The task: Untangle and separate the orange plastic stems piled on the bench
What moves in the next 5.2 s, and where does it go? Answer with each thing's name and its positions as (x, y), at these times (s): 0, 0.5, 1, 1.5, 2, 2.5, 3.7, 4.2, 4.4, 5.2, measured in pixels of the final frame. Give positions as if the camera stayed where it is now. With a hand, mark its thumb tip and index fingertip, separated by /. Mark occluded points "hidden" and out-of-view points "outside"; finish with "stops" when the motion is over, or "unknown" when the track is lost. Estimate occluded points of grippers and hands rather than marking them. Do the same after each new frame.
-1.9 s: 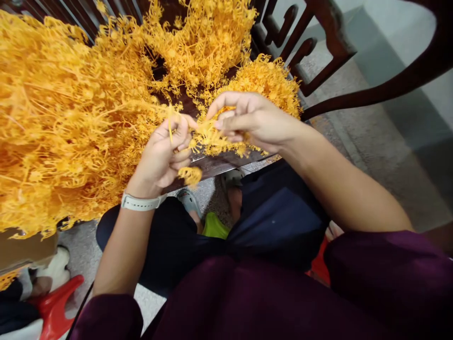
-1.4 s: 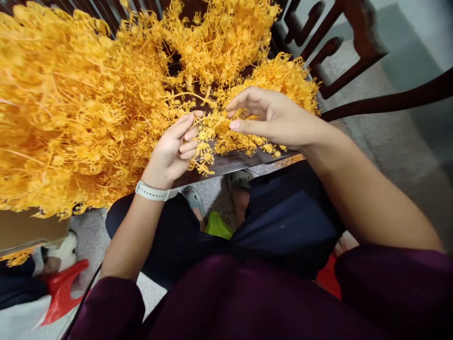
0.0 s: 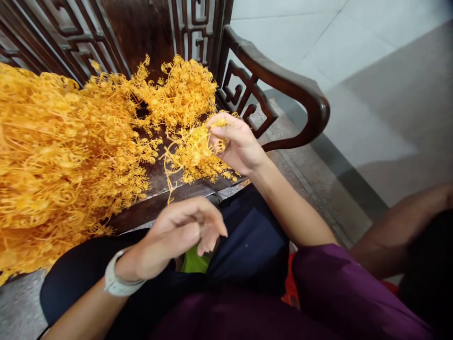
orange plastic branching stem: (185, 151) (172, 201) (186, 208) (184, 205) (183, 199) (177, 194) (171, 167) (176, 165) (172, 172) (164, 166)
left hand: (199, 208)/(220, 225) (187, 171)/(183, 169) (189, 185)/(181, 184) (187, 174)/(184, 179) (181, 167)/(184, 174) (173, 161)/(176, 171) (192, 114)/(188, 126) (200, 126)/(187, 139) (197, 129)/(182, 143) (162, 118)/(163, 140)
right hand: (207, 129)/(209, 127) (185, 131)/(192, 138) (232, 92)/(233, 108) (222, 117)/(225, 115) (171, 159)/(177, 161) (173, 166)/(178, 171) (216, 113)/(210, 113) (204, 131)/(205, 134) (201, 130)/(201, 132) (215, 126)/(217, 121)

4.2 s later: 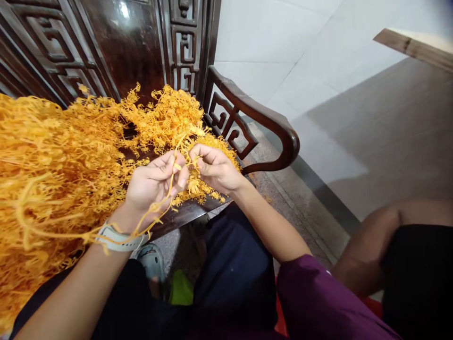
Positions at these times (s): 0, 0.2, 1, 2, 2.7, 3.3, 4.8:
orange plastic branching stem: (163, 198) (159, 206) (151, 196) (175, 205) (191, 206) (152, 207) (161, 209)
left hand: (188, 161)/(175, 172) (184, 165)/(169, 177) (151, 148)/(150, 171) (184, 166)/(183, 173) (177, 162)/(172, 182) (162, 158)/(167, 168) (187, 167)/(178, 169)
right hand: (191, 165)/(193, 164) (189, 165)/(189, 163) (203, 153)/(204, 148) (187, 161)/(189, 160) (181, 174)/(183, 170) (200, 153)/(200, 147) (180, 176)/(190, 177)

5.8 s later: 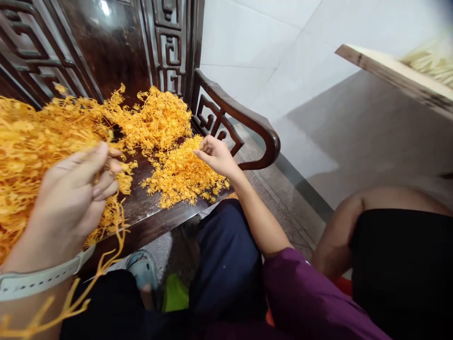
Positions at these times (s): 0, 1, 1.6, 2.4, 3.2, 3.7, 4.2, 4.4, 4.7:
orange plastic branching stem: (119, 231) (140, 235) (140, 240) (118, 227) (167, 203) (173, 214) (174, 215) (179, 208) (165, 191)
left hand: (108, 146)/(113, 154) (191, 196)/(175, 210) (182, 166)/(179, 173) (84, 135)/(106, 135) (178, 184)/(157, 204) (185, 185)/(175, 200) (180, 189)/(175, 201) (179, 185)/(179, 189) (167, 182)/(173, 186)
right hand: (194, 150)/(202, 149) (189, 177)/(188, 187) (186, 147)/(195, 148) (149, 210)/(144, 192) (177, 160)/(175, 171) (172, 168)/(180, 168) (204, 128)/(206, 136) (198, 136)/(202, 142) (194, 155)/(189, 154)

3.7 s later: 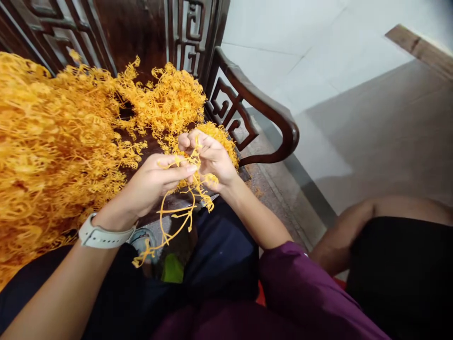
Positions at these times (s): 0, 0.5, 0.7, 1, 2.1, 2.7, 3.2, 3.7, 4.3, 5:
orange plastic branching stem: (185, 194) (184, 196) (189, 190) (177, 172) (164, 169) (174, 179) (195, 191) (188, 175) (201, 203) (180, 176)
left hand: (199, 167)/(188, 181) (192, 171)/(186, 182) (191, 167)/(191, 172) (179, 163)/(184, 168) (162, 154)/(153, 171) (183, 166)/(180, 179) (200, 168)/(196, 185) (188, 143)/(181, 159) (198, 175)/(191, 192) (182, 154)/(172, 168)
right hand: (189, 146)/(195, 149) (221, 112)/(221, 122) (213, 120)/(216, 128) (211, 137)/(204, 137) (206, 134)/(208, 133) (181, 156)/(184, 159) (217, 125)/(213, 134) (218, 129)/(199, 128) (226, 114)/(224, 120) (191, 126)/(189, 136)

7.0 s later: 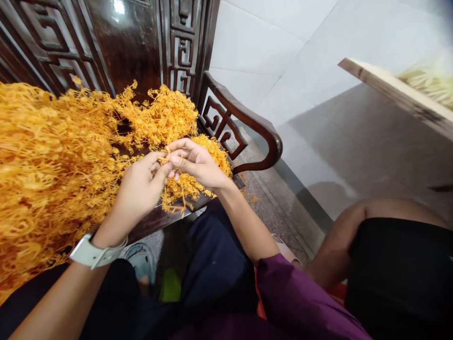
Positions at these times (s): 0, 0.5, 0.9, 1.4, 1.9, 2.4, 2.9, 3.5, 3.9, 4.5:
orange plastic branching stem: (176, 189) (171, 200) (149, 220) (132, 194) (170, 160) (192, 134) (185, 124) (193, 158) (238, 170) (311, 184)
left hand: (181, 169)/(175, 161) (175, 155)/(171, 163) (160, 166)/(147, 176) (121, 144)/(132, 149) (171, 137)/(176, 138) (198, 130)/(199, 129) (205, 104)/(204, 112) (149, 108)/(157, 110) (186, 134)/(194, 138) (168, 157)/(163, 155)
right hand: (170, 161)/(169, 152) (173, 156)/(181, 157) (204, 144)/(204, 138) (197, 143)/(200, 145) (234, 152)/(239, 146) (241, 141)/(314, 110) (263, 204)/(256, 205) (230, 186)/(221, 188) (305, 202)/(282, 206) (305, 186)/(290, 186)

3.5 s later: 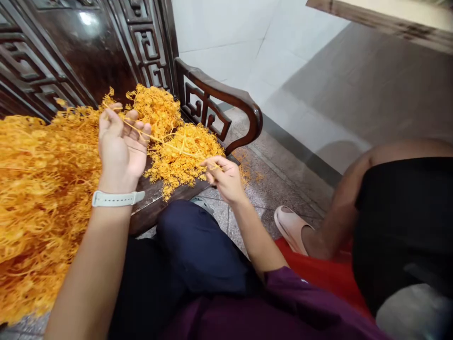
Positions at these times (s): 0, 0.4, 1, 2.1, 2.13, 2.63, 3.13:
orange plastic branching stem: (166, 144) (207, 145) (303, 146) hidden hidden hidden hidden
orange plastic leafy stem: hidden hidden hidden (128, 125) (128, 125) (128, 126) (140, 117)
left hand: (115, 109)/(120, 109) (153, 124)/(160, 125) (153, 151)/(150, 151) (143, 139)/(139, 136) (142, 138)/(139, 136) (135, 141)/(135, 137) (154, 126)/(151, 132)
right hand: (206, 162)/(202, 168) (275, 160)/(258, 170) (296, 149)/(283, 153) (195, 213)/(189, 211) (193, 210)/(188, 209) (157, 124)/(157, 102) (155, 132)/(151, 109)

